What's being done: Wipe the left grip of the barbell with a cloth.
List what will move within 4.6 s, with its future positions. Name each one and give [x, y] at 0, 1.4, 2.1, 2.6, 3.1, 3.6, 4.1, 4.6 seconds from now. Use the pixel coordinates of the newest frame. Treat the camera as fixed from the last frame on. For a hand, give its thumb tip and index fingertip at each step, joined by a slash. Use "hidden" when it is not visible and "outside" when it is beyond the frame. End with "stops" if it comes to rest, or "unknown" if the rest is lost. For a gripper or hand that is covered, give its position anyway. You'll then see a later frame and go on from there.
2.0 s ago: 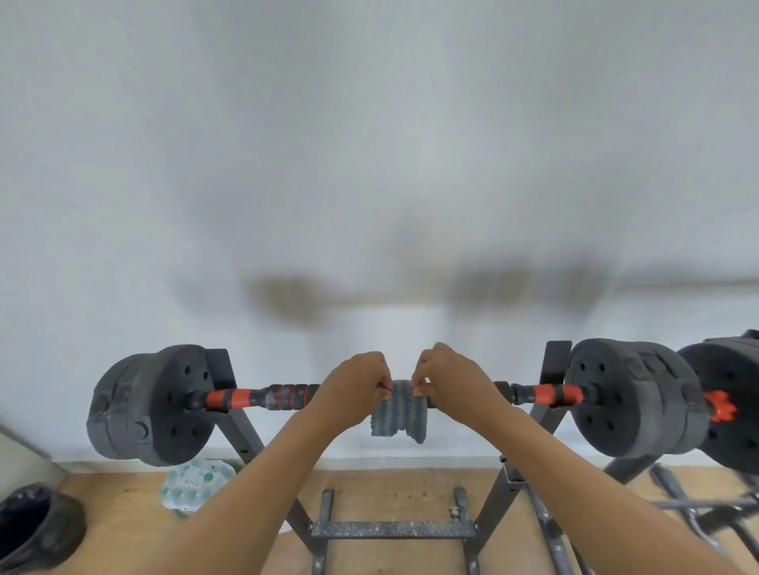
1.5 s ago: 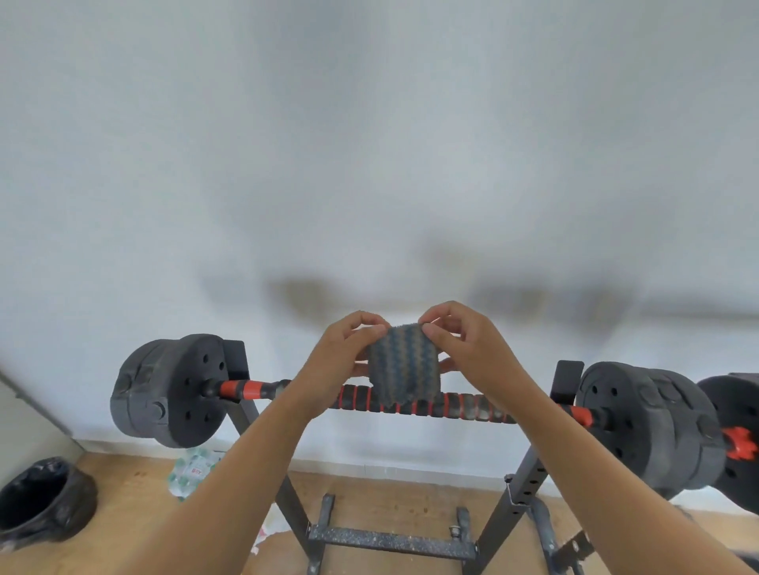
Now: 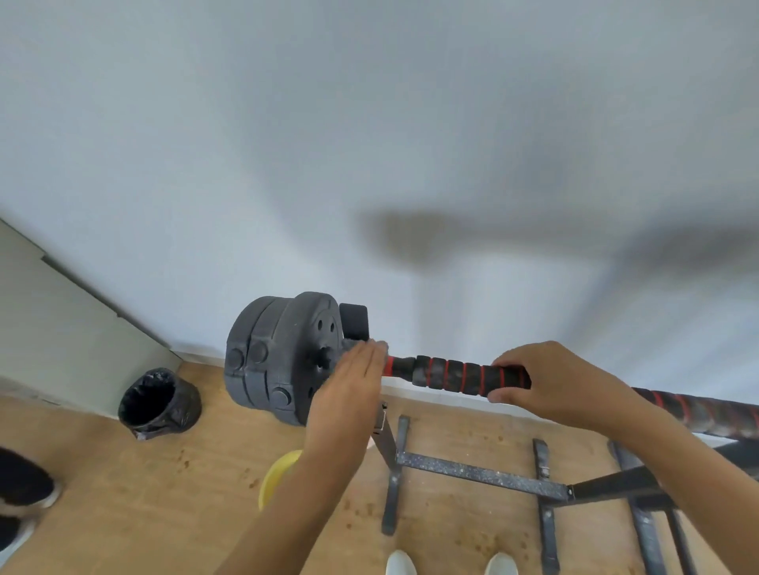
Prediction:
gray striped cloth: [359, 349] [353, 355] [394, 362] [346, 351] [344, 356] [357, 363] [361, 360] [387, 362]
black and red barbell with gray plates: [617, 397] [604, 395] [590, 403] [607, 395] [598, 401] [600, 403] [605, 401] [597, 402]
left hand: [354, 417]/[376, 360] [346, 380]/[362, 338] [405, 389]/[429, 374] [356, 390]/[370, 362] [340, 398]/[354, 356] [347, 374]/[376, 362] [350, 371]/[370, 334] [379, 383]/[398, 367]
right hand: [485, 395]/[499, 391] [471, 397]/[482, 387] [488, 405]/[484, 377] [475, 385]/[508, 391] [478, 411]/[501, 380] [479, 405]/[486, 375] [473, 393]/[496, 389] [482, 418]/[500, 381]

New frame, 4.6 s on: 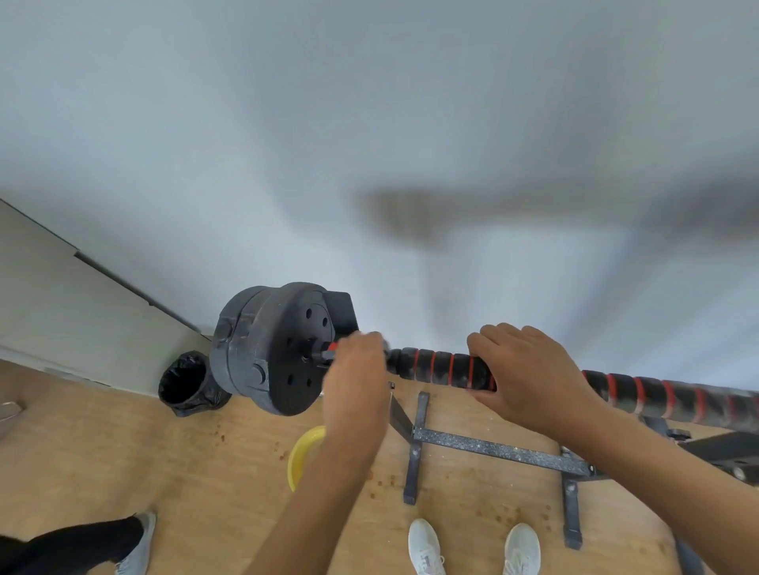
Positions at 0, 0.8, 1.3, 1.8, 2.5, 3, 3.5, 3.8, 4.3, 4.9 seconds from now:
gray striped cloth: [372, 349] [402, 365] [487, 429] [480, 369] [421, 315] [416, 353] [422, 331] [426, 318] [426, 350] hidden
black and red barbell with gray plates: [593, 388] [593, 385] [587, 368] [587, 368] [536, 361] [527, 363] [532, 364] stops
left hand: [365, 370]/[384, 352] [391, 374]/[406, 339] [440, 404]/[444, 397] [446, 407]/[440, 401] [405, 343]/[401, 327] [395, 343]/[396, 338] [424, 360]/[396, 345] [426, 364]/[401, 339] [435, 365]/[404, 347] [423, 369]/[408, 348]
right hand: [471, 403]/[485, 367] [457, 389]/[446, 352] [485, 389]/[476, 393] [486, 342]/[469, 341] [410, 310]/[422, 326] [450, 387]/[419, 362] [439, 374]/[412, 341] [438, 329]/[425, 311] [458, 410]/[428, 350] [440, 378]/[426, 342]

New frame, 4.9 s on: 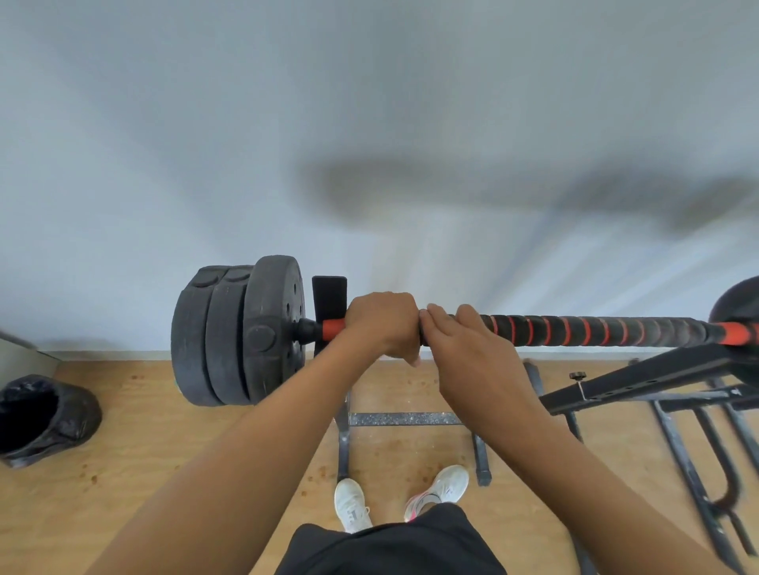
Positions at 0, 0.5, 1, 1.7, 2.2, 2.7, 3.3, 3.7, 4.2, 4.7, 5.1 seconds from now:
gray striped cloth: hidden hidden [440, 300] [437, 295] [449, 327] [438, 318] [425, 306] [429, 322] [436, 307] [444, 290] [446, 328]
left hand: [415, 351]/[402, 332] [399, 316]/[403, 330] [416, 352]/[402, 330] [420, 333]/[403, 322] [428, 361]/[401, 349] [399, 322]/[398, 334] [395, 345]/[402, 341] [433, 352]/[403, 328] [415, 338]/[405, 326] [403, 332]/[399, 331] [422, 353]/[403, 343]
right hand: [450, 357]/[430, 323] [441, 314]/[432, 324] [449, 298]/[446, 309] [453, 298]/[435, 300] [460, 374]/[428, 309] [440, 335]/[422, 326] [441, 305]/[431, 318] [470, 388]/[434, 328] [452, 327]/[426, 321] [459, 298]/[436, 281] [466, 397]/[433, 327]

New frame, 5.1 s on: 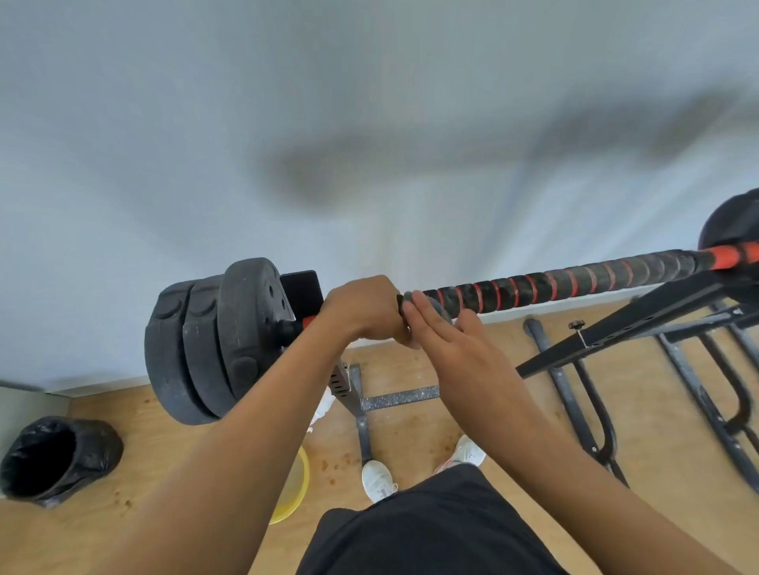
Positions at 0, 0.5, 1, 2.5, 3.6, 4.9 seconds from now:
gray striped cloth: [429, 306] [403, 287] [423, 314] [413, 309] [428, 289] [435, 299]
black and red barbell with gray plates: [504, 293] [505, 296] [506, 293] [510, 294] [523, 294] [516, 294]
left hand: [411, 334]/[390, 328] [399, 328]/[384, 319] [396, 314]/[381, 312] [435, 333]/[386, 324] [396, 320]/[394, 320] [418, 315]/[398, 303]
right hand: [460, 372]/[415, 307] [418, 296]/[406, 296] [467, 377]/[412, 325] [448, 330]/[409, 303] [435, 284]/[428, 302] [444, 297]/[429, 300]

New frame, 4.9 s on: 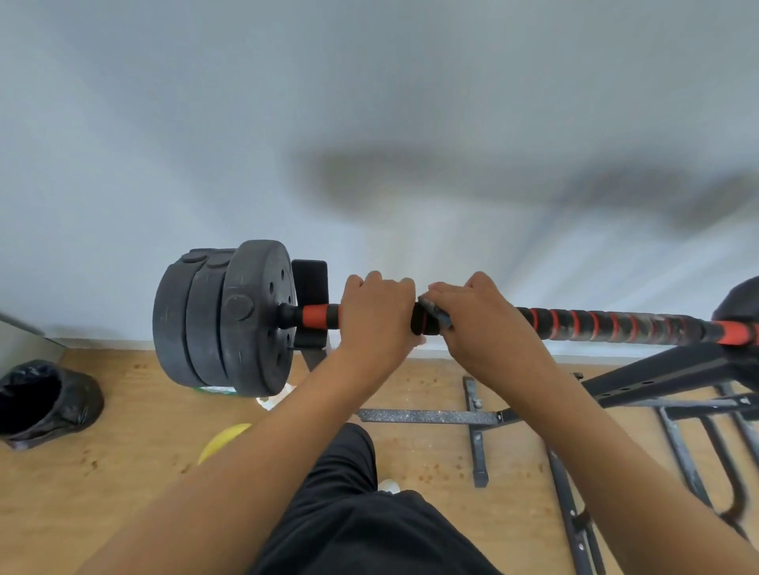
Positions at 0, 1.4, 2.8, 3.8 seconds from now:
gray striped cloth: [435, 312] [452, 375] [447, 295] [444, 302]
black and red barbell with gray plates: [516, 324] [506, 322] [515, 324] [519, 340]
left hand: [416, 326]/[398, 310] [421, 351]/[404, 339] [428, 319]/[414, 320] [413, 334]/[411, 335]
right hand: [444, 312]/[429, 311] [444, 377]/[438, 333] [445, 291]/[452, 294] [449, 307]/[449, 301]

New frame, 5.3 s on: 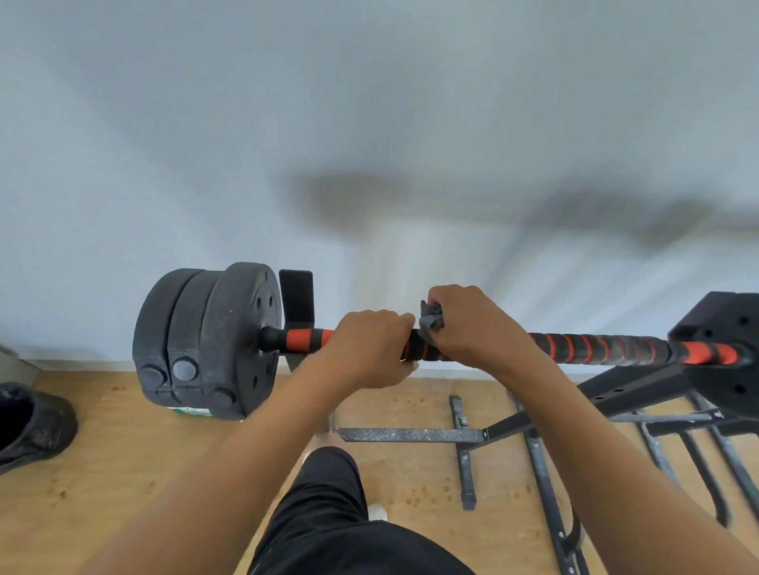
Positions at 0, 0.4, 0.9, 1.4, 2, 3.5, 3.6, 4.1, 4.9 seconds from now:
gray striped cloth: [432, 318] [424, 315] [436, 318] [429, 318] [431, 318] [422, 317] [427, 317] [416, 314] [437, 292]
left hand: [414, 349]/[403, 336] [424, 338]/[399, 341] [418, 341]/[405, 349] [418, 334]/[401, 343] [419, 334]/[403, 344] [406, 357]/[404, 337] [398, 359]/[406, 332] [391, 337]/[385, 340] [403, 345]/[402, 334]
right hand: [424, 319]/[436, 324] [428, 320]/[430, 312] [427, 324]/[445, 325] [430, 325]/[433, 321] [428, 324]/[437, 323] [433, 323]/[429, 312] [428, 319]/[432, 316] [428, 317]/[425, 313] [441, 293]/[440, 291]

